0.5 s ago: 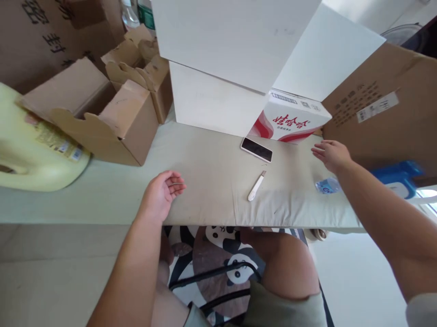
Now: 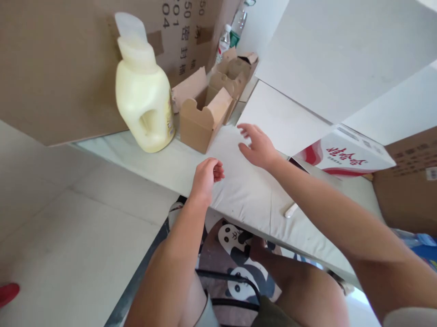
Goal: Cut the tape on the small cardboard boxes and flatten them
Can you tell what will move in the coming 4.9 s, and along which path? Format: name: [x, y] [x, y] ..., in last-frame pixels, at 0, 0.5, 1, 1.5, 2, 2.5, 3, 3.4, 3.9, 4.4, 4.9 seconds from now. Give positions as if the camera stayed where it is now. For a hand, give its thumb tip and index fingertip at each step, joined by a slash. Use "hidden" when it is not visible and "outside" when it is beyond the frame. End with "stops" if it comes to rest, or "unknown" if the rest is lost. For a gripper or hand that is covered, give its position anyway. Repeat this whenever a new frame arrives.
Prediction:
small brown cardboard box: [201, 114] [217, 126] [265, 184] [271, 197] [260, 164] [271, 180] [262, 187] [263, 188] [263, 187] stops
white utility knife: [292, 210] [292, 210] [292, 210] [292, 210] [292, 210] [292, 210] [290, 211] [347, 232] [309, 234] [349, 234] [323, 236]
left hand: [217, 163]/[220, 167] [190, 159]/[192, 166] [226, 158]/[236, 152] [253, 169]/[254, 163] [235, 155]/[239, 170] [249, 167]/[240, 159] [267, 179]/[262, 169] [269, 179]/[262, 169] [269, 179]/[262, 170] [264, 173]/[257, 165] [267, 175]/[261, 168]
right hand: [242, 145]/[238, 128] [216, 142]/[222, 139] [300, 212]/[305, 187] [325, 219]/[305, 203] [305, 214]/[300, 188] [304, 206]/[297, 203] [294, 209]/[293, 209] [353, 235]/[338, 223] [304, 218]/[300, 217] [353, 220]/[342, 227] [317, 219]/[311, 220]

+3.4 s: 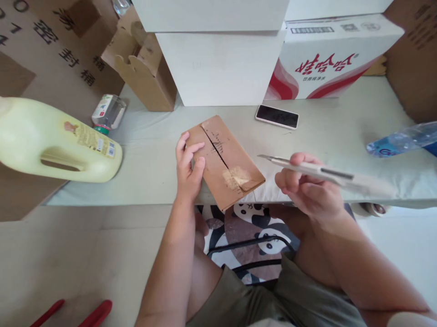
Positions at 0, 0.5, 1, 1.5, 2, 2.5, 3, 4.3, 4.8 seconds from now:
small brown cardboard box: [224, 163] [223, 163] [220, 160] [223, 160] [225, 162] [218, 159] [205, 154] [228, 155] [234, 163]
white utility knife: [321, 173] [278, 193] [322, 174] [288, 191] [300, 198] [320, 173] [261, 159] stops
left hand: [204, 158]/[204, 148] [204, 158]/[204, 148] [196, 155]/[198, 146] [202, 154]/[203, 146] [201, 155]/[203, 147] [189, 154]/[191, 145] [168, 154]/[179, 154] [175, 150]/[194, 156] unknown
right hand: [305, 185]/[291, 174] [251, 185]/[251, 184] [311, 161]/[302, 175] [265, 181]/[261, 184] [269, 186]/[264, 194] [312, 163]/[293, 162] [254, 180]/[247, 163] [255, 173]/[262, 175] [282, 168]/[270, 172]

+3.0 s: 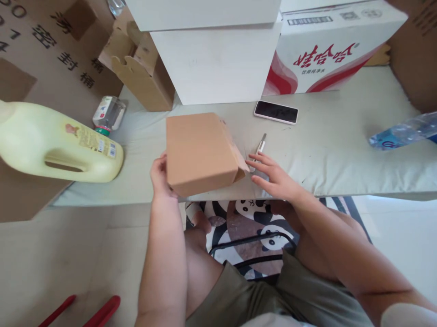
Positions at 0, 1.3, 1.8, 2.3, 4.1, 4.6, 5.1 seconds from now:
small brown cardboard box: [203, 153] [225, 152] [232, 160] [210, 159] hidden hidden hidden
small brown cardboard box: [141, 67] [141, 67] [141, 67] [141, 67] [141, 67] [141, 67] [76, 119]
left hand: [166, 153]/[177, 153] [172, 149]/[192, 155] unknown
right hand: [252, 176]/[245, 160] [253, 170]/[260, 172] [279, 163]/[267, 168] [267, 167]/[264, 172] unknown

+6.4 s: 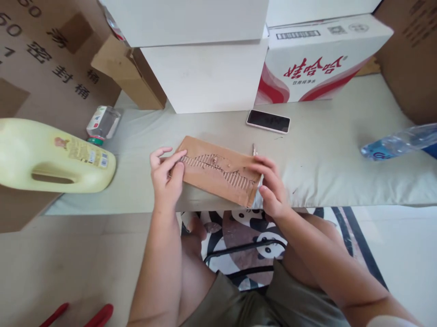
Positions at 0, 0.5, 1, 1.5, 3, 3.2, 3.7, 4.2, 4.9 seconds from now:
small brown cardboard box: [218, 171] [196, 150] [206, 169] [204, 177] [239, 189] [238, 188] [237, 188] [233, 188] [231, 189]
white utility knife: [254, 151] [254, 151] [254, 151] [254, 163] [246, 175] [249, 169] [246, 177] [241, 185] [256, 192]
left hand: [182, 162]/[180, 152] [161, 158]/[181, 162] [169, 166]/[170, 152] [181, 171]/[186, 160] [207, 182]/[215, 167] stops
right hand: [259, 186]/[250, 168] [243, 195]/[229, 169] [236, 192]/[226, 176] [254, 172]/[252, 158] [223, 175]/[223, 164] [225, 167]/[223, 159] [224, 171]/[224, 167] [226, 177]/[223, 174] [234, 178]/[231, 181]

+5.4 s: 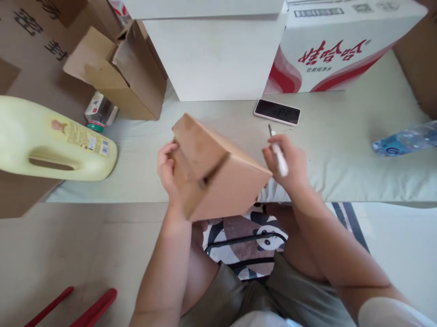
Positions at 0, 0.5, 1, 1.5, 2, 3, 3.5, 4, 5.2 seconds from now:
small brown cardboard box: [233, 166] [228, 157] [235, 138] [240, 140] [236, 140] [222, 168] [239, 187] hidden hidden
white utility knife: [277, 154] hidden hidden hidden hidden hidden hidden hidden [258, 150]
right hand: [264, 150]/[265, 144] [259, 174]/[245, 158] [249, 170]/[248, 156] [253, 171]/[248, 163] [257, 167]/[253, 160] [284, 155]/[267, 153] [275, 156]/[269, 145] [296, 137]/[283, 145] unknown

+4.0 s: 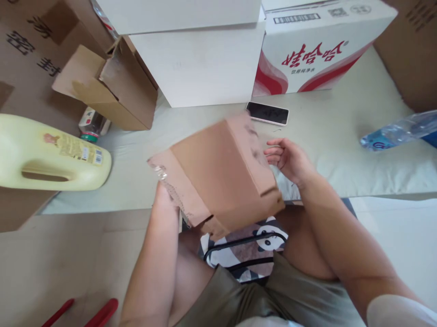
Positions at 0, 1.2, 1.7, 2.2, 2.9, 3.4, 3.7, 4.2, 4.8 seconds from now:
small brown cardboard box: [113, 87] [113, 87] [113, 87] [117, 97] [209, 166] [215, 166] [220, 165] [221, 175] [211, 136]

